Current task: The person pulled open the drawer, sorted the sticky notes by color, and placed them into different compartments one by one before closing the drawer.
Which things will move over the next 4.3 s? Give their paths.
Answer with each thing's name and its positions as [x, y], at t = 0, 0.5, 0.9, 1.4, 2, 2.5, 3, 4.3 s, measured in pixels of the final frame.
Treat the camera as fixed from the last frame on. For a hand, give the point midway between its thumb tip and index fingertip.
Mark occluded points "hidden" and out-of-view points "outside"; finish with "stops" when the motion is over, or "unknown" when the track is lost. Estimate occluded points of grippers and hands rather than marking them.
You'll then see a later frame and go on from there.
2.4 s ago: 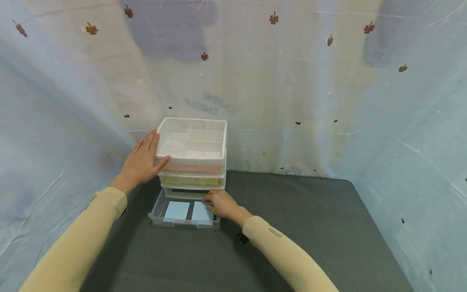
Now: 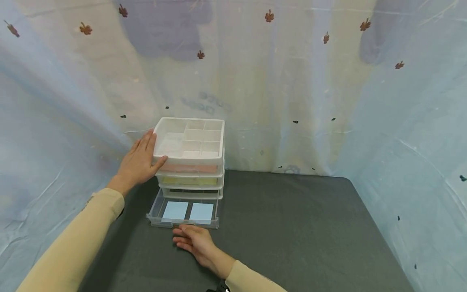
clear plastic drawer: [184, 212] [184, 212] [184, 212] [184, 211] [185, 208] [187, 204] [188, 201] [191, 193]
right hand: [176, 228] [176, 227] [177, 225] [176, 223] [178, 218] [180, 213] [182, 209] [186, 197]

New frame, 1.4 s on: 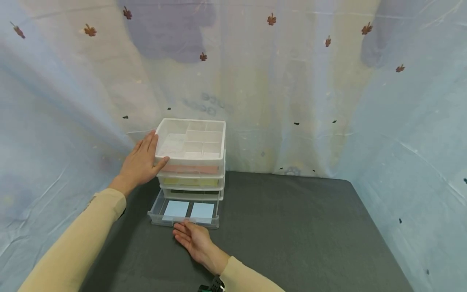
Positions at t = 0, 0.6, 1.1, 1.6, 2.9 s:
clear plastic drawer: [185, 212] [186, 208] [188, 205] [189, 202] [192, 194]
right hand: [177, 223] [179, 219] [181, 213] [183, 209] [187, 198]

